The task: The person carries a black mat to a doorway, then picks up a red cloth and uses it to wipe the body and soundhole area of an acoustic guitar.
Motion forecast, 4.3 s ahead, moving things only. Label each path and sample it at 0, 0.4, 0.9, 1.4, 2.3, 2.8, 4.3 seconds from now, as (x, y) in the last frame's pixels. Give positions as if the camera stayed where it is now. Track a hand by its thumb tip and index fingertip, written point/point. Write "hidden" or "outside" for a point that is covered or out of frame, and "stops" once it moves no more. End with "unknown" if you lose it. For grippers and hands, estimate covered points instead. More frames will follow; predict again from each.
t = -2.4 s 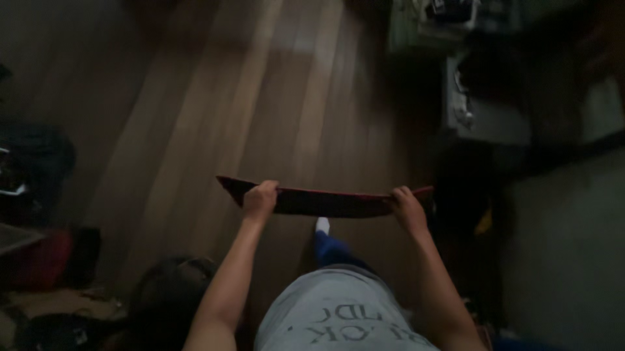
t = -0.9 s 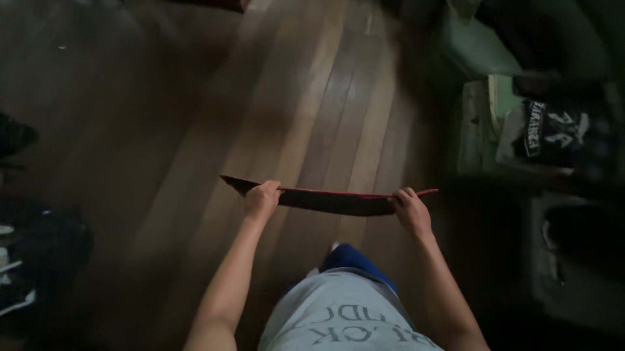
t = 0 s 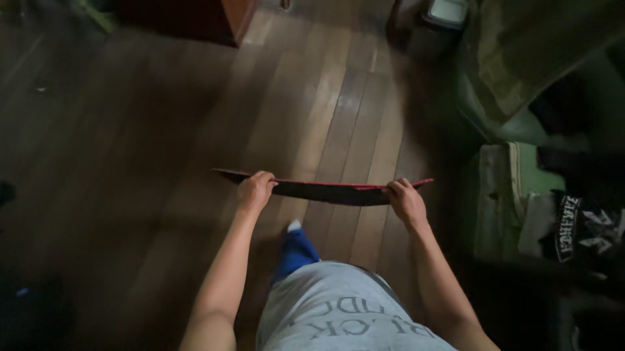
black mat with red trim: (328, 192) (319, 149) (304, 93) (314, 58) outside outside outside
left hand: (275, 181)/(272, 179) (270, 126)/(266, 122) (254, 62)/(254, 62) (270, 20)/(269, 21) outside outside outside
right hand: (384, 189)/(387, 186) (369, 133)/(372, 131) (351, 75)/(354, 77) (359, 31)/(361, 34) outside outside outside

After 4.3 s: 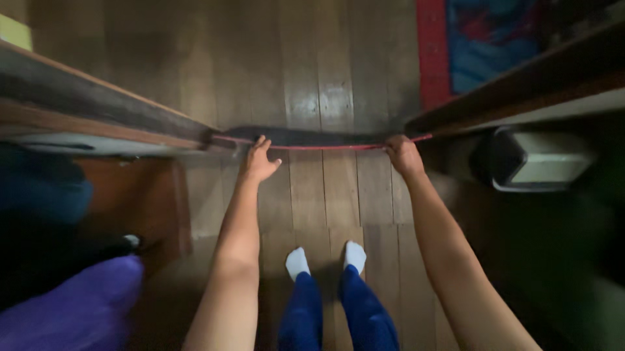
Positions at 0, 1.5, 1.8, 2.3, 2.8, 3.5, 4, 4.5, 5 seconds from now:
black mat with red trim: (322, 140) (323, 183) stops
left hand: (280, 160)/(267, 138) (298, 263)/(294, 249) (292, 237)/(282, 216) (291, 233)/(279, 201) (255, 237)/(238, 196) (259, 188)/(244, 142) (298, 81)/(284, 37) (303, 14)/outside outside
right hand: (384, 150)/(386, 143) (359, 234)/(366, 224) (356, 230)/(368, 209) (360, 218)/(380, 187) (365, 244)/(396, 208) (368, 185)/(397, 147) (376, 73)/(400, 31) outside outside

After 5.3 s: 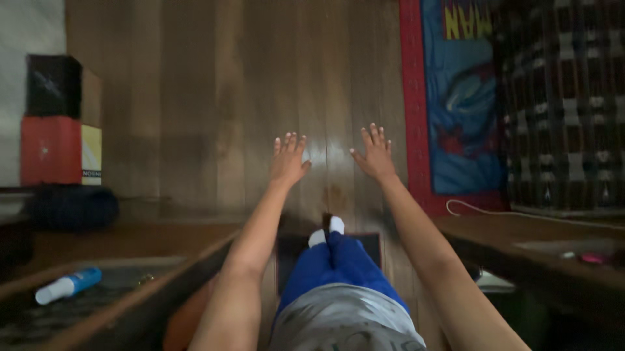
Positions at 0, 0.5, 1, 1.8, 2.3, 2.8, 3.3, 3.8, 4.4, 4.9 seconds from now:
left hand: (310, 162)/(302, 136) (296, 104)/(286, 78) (271, 39)/(255, 12) outside outside outside outside outside outside outside
right hand: (352, 153)/(365, 129) (342, 94)/(354, 68) (314, 23)/outside outside outside outside outside outside outside outside

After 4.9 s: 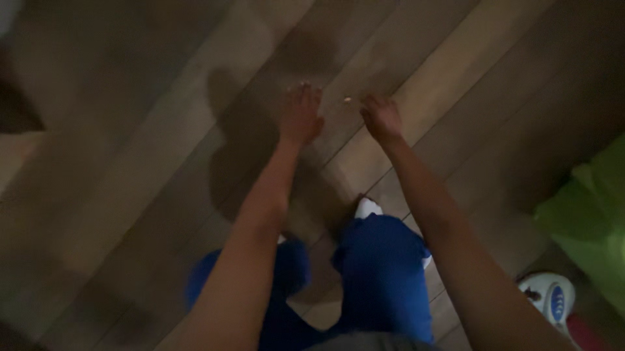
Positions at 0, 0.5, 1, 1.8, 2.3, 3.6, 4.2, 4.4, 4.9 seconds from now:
tiny pale scrap of litter: (348, 99) hidden hidden hidden (367, 51) hidden hidden hidden hidden
left hand: (321, 117)/(316, 87) (325, 125)/(321, 99) (325, 127)/(321, 100) (308, 112)/(302, 73) (268, 122)/(237, 29) unknown
right hand: (363, 111)/(363, 99) (357, 109)/(353, 103) (374, 99)/(370, 88) (356, 83)/(362, 83) (369, 55)/(366, 43) unknown

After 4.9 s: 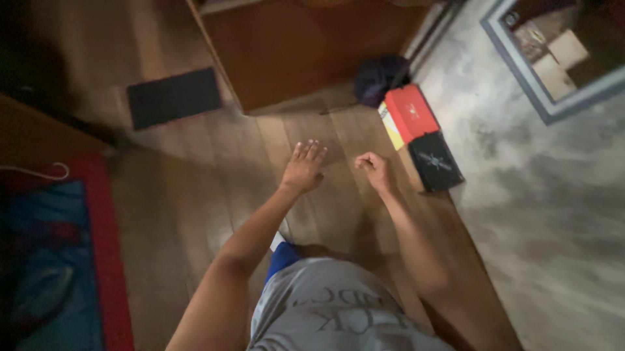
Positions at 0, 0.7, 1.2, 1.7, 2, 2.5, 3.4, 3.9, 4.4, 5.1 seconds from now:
tiny pale scrap of litter: (356, 162) (253, 125) (204, 116) (156, 69) (136, 53) (98, 36) (52, 22) (9, 1) hidden hidden
left hand: (322, 176)/(324, 148) (225, 151)/(217, 126) (187, 145)/(173, 120) (143, 99)/(124, 75) (126, 81)/(102, 59) (90, 65)/(64, 45) (48, 42)/(24, 25) outside outside outside
right hand: (359, 161)/(358, 160) (252, 125)/(252, 123) (206, 115)/(203, 114) (158, 69)/(156, 68) (133, 49)/(134, 51) (100, 33)/(97, 35) (52, 20)/(54, 22) (11, 1)/(13, 3) outside outside

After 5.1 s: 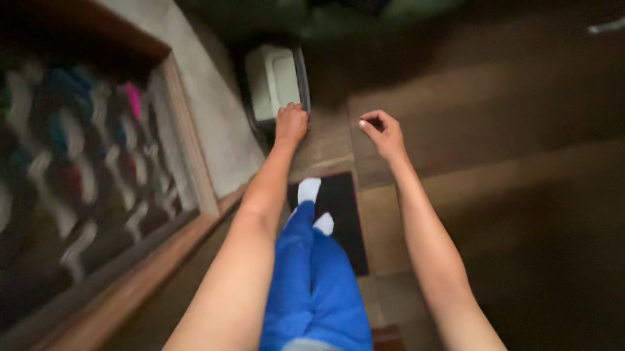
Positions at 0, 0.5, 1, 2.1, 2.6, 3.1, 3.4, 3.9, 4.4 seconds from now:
grey swing lid of small trash bin: (272, 83) (257, 92) (226, 82) (193, 87) (193, 87) (193, 87) hidden hidden hidden
left hand: (305, 122)/(303, 120) (291, 107)/(290, 108) (268, 93)/(266, 95) (272, 117)/(262, 99) (307, 125)/(293, 103) (343, 129)/(334, 103) (308, 152)/(293, 129) (247, 183)/(225, 164) (187, 228)/(155, 218)
right hand: (361, 124)/(362, 120) (326, 99)/(344, 51) (307, 84)/(321, 27) (296, 103)/(301, 60) (327, 107)/(337, 66) (357, 111)/(373, 72) (325, 135)/(333, 96) (265, 171)/(260, 131) (199, 201)/(174, 162)

